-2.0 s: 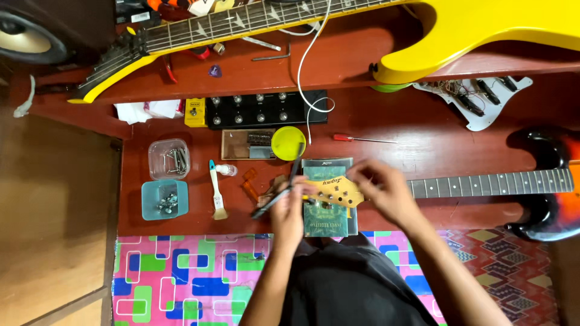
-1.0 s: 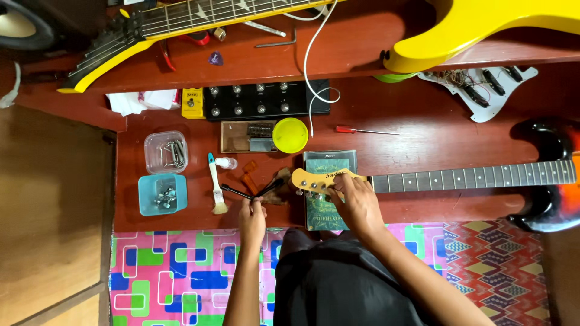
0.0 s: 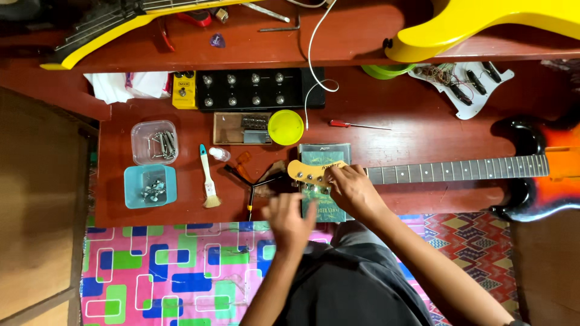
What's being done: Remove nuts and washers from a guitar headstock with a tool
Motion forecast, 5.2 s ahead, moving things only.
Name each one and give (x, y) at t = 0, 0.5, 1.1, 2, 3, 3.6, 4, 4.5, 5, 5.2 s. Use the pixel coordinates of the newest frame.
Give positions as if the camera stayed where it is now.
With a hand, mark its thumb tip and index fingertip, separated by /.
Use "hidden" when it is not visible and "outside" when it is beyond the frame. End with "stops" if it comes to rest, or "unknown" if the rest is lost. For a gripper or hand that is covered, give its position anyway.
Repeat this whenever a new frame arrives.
small metal nut and washer: hidden hidden hidden hidden (320, 186) (328, 182) (332, 180) (341, 189) (269, 201) (197, 215)
left hand: (318, 199)/(304, 198) (330, 198)/(320, 193) (328, 193)/(319, 194) (327, 194)/(321, 191) (324, 190)/(324, 185) (329, 186)/(329, 182) (332, 182)/(331, 179) (339, 194)/(341, 189) (262, 209)/(266, 202) (192, 220)/(196, 212)
right hand: (332, 187)/(329, 181) (328, 188)/(326, 178) (330, 186)/(333, 175) (334, 185)/(325, 178) (331, 192)/(332, 176) (330, 186)/(340, 169) (336, 183)/(338, 166) (344, 196)/(349, 187) (274, 210)/(280, 194) (199, 222)/(207, 200)

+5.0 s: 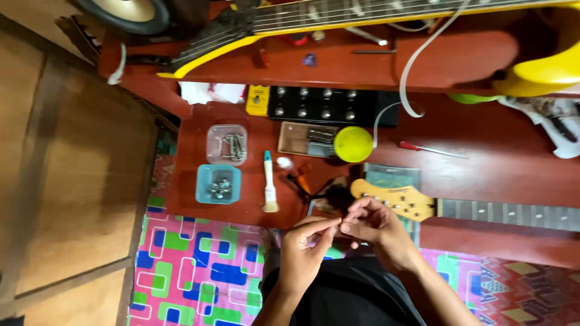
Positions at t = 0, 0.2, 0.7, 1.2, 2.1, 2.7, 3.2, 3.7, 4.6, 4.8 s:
small metal nut and washer: (342, 220) (269, 221) (196, 218) hidden hidden hidden hidden hidden hidden hidden
chrome tuning peg: (403, 208) (403, 208) (403, 208) (403, 208) (398, 215) (395, 219) (409, 234) (396, 228) (295, 228) (229, 207)
left hand: (335, 227)/(340, 221) (264, 226)/(269, 219) (196, 221)/(200, 211) (185, 199)/(186, 198) (351, 221)/(360, 206) (364, 212)/(388, 182) (379, 207)/(393, 180) (378, 209)/(390, 181) (291, 227)/(295, 223) (226, 202)/(229, 200)
right hand: (344, 229)/(352, 214) (270, 228)/(278, 208) (191, 220)/(197, 215) (233, 185)/(231, 188) (377, 225)/(389, 225) (379, 214)/(387, 218) (406, 238)/(410, 235) (399, 234)/(399, 232) (297, 232)/(296, 232) (247, 218)/(254, 205)

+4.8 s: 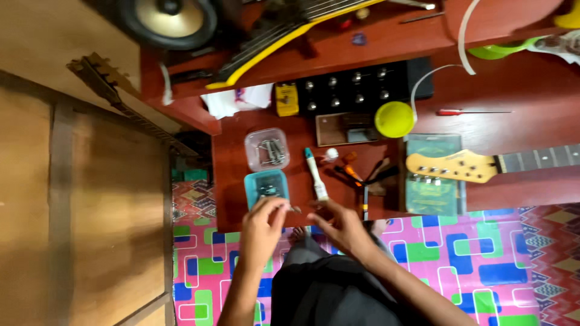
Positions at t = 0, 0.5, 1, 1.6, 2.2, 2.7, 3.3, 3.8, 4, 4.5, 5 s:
black Y-shaped socket wrench: (365, 184) (363, 187) (362, 192) (471, 162) (473, 167) (461, 172) (476, 171) (476, 165) (473, 164) (470, 155) (489, 163)
left hand: (287, 205)/(290, 202) (257, 185)/(258, 185) (254, 186)/(257, 183) (356, 214)/(360, 213) (453, 133)/(442, 146) (430, 153)/(426, 169) (476, 168)/(463, 153) (455, 137)/(464, 131) (461, 160)/(489, 167) (457, 137)/(471, 119) (532, 199)/(513, 174)
right hand: (309, 217)/(310, 203) (352, 203)/(371, 202) (356, 202)/(360, 202) (462, 169)/(452, 168) (451, 171)/(450, 160) (516, 167)/(487, 167) (455, 128)/(454, 133) (498, 163)/(486, 169) (489, 132)/(483, 146) (452, 160)/(444, 157) (460, 126)/(498, 136)

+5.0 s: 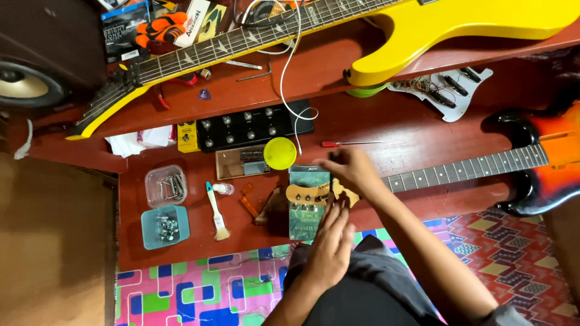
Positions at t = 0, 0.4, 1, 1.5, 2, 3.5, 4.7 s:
black Y-shaped socket wrench: (331, 194) (321, 186) (315, 195) (314, 208) (263, 186) (324, 190) (321, 193)
left hand: (351, 225)/(350, 203) (305, 167)/(313, 146) (325, 224)/(306, 191) (320, 202)/(325, 194) (266, 199)/(272, 197) (277, 182)/(288, 175) (314, 210)/(334, 213)
right hand: (313, 161)/(342, 169) (306, 194)/(310, 190) (297, 167)/(310, 176) (295, 201)/(291, 200) (316, 203)/(320, 198) (329, 202)/(332, 199) (341, 198)/(335, 217)

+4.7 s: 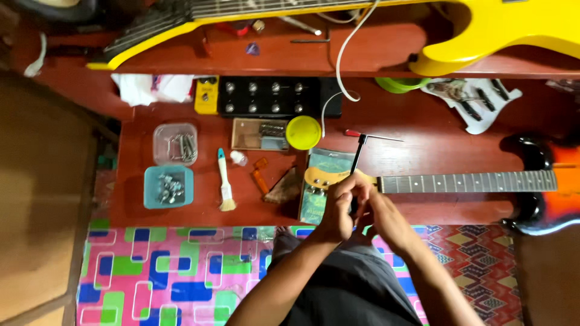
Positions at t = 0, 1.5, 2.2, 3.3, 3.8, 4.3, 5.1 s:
black Y-shaped socket wrench: (353, 177) (359, 188) (353, 189) (272, 190) (335, 179) (362, 177) (345, 187)
left hand: (355, 192)/(369, 199) (340, 197)/(355, 202) (330, 122)/(334, 162) (263, 214)/(271, 220) (288, 185)/(305, 203) (333, 202)/(301, 162) (331, 202)/(304, 171)
right hand: (370, 187)/(358, 205) (360, 194)/(356, 193) (359, 207)/(371, 179) (339, 190)/(340, 188) (340, 202)/(333, 164) (363, 188)/(367, 187) (345, 197)/(352, 196)

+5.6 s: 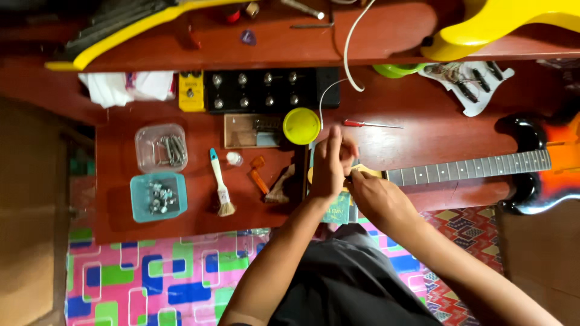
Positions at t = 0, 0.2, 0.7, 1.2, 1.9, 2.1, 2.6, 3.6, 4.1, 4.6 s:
black Y-shaped socket wrench: (350, 177) (353, 184) (362, 183) (355, 180) (354, 185) (346, 182) (361, 183) (355, 179) (312, 185) (257, 193)
left hand: (335, 125)/(358, 155) (329, 130)/(355, 161) (340, 177)/(359, 199) (391, 215)/(396, 206) (343, 113)/(363, 149) (309, 126)/(332, 158) (406, 223)/(415, 216) (331, 133)/(359, 158) (426, 200)/(421, 195) (293, 186)/(305, 191)
right hand: (359, 189)/(360, 189) (369, 187)/(377, 200) (372, 151)/(368, 166) (374, 154)/(376, 149) (375, 199)/(367, 210) (379, 181)/(364, 189) (348, 132)/(346, 142) (390, 162)/(379, 170) (336, 166)/(333, 171) (338, 189)/(344, 184)

